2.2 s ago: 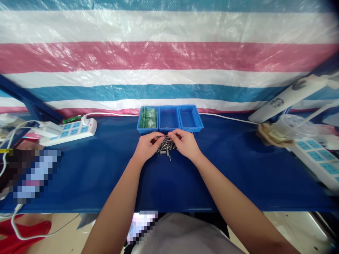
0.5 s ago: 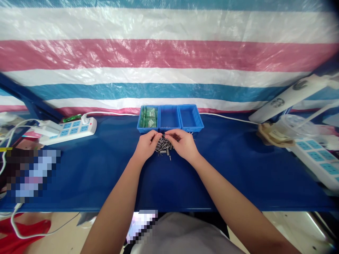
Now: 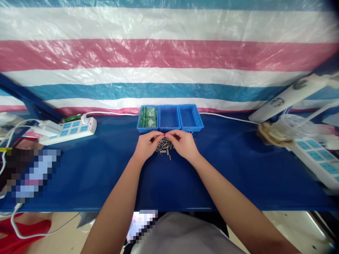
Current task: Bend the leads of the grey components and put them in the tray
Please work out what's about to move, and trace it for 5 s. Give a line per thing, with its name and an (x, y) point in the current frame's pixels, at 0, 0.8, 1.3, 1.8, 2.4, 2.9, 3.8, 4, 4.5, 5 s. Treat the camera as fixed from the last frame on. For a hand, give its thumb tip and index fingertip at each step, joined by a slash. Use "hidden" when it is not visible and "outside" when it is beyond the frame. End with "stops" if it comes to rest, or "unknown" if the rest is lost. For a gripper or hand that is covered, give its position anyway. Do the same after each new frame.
right hand: (166, 135)/(165, 136) (166, 135)/(164, 134) (165, 138)/(161, 135) (167, 136)/(164, 136) (167, 138)/(163, 137) (166, 134)/(166, 133) (166, 134)/(165, 134) (167, 135)/(166, 135) (168, 132)/(168, 140) (168, 131)/(169, 145)

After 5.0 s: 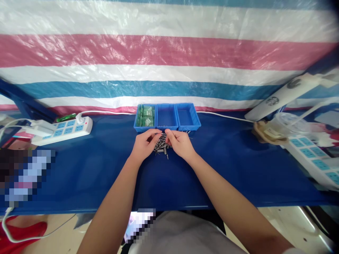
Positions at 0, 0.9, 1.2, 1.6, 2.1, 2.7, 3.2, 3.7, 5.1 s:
small grey component with wire leads: (164, 132) (161, 133) (162, 134) (162, 134) (161, 132) (163, 132) (161, 133) (163, 132) (181, 122)
right hand: (166, 129)/(166, 143) (162, 134)/(162, 133) (164, 133)/(164, 138) (163, 132)/(164, 140) (163, 133)/(162, 132) (164, 131)/(164, 138) (162, 134)/(162, 134) (164, 131)/(164, 140) (182, 116)/(180, 127)

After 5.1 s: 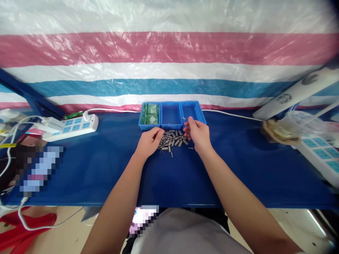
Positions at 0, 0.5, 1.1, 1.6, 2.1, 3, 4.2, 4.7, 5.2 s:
small grey component with wire leads: (186, 120) (197, 121) stops
small grey component with wire leads: hidden hidden hidden (170, 146) (169, 145) (167, 132) stops
left hand: (162, 131)/(164, 134) (163, 132)/(164, 135) (163, 132)/(163, 135) (163, 132)/(163, 135) (162, 132)/(162, 136) (166, 137)/(167, 134) stops
right hand: (187, 115)/(185, 125) (175, 130)/(176, 130) (172, 151)/(168, 148) (170, 152)/(165, 147) (170, 151)/(163, 147) (166, 136)/(169, 128) (167, 133)/(168, 128) (167, 132)/(167, 128) (168, 130)/(167, 133)

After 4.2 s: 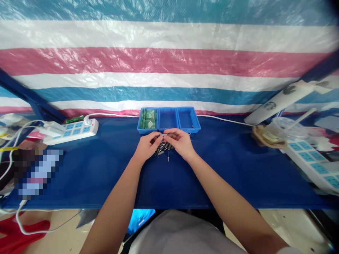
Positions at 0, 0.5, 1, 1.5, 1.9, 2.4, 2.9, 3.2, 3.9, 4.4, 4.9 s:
right hand: (164, 137)/(165, 132) (164, 136)/(164, 132) (164, 134)/(164, 137) (163, 136)/(162, 139) (163, 136)/(161, 138) (169, 129)/(167, 132) (169, 131)/(166, 133) (165, 135)/(167, 138) stops

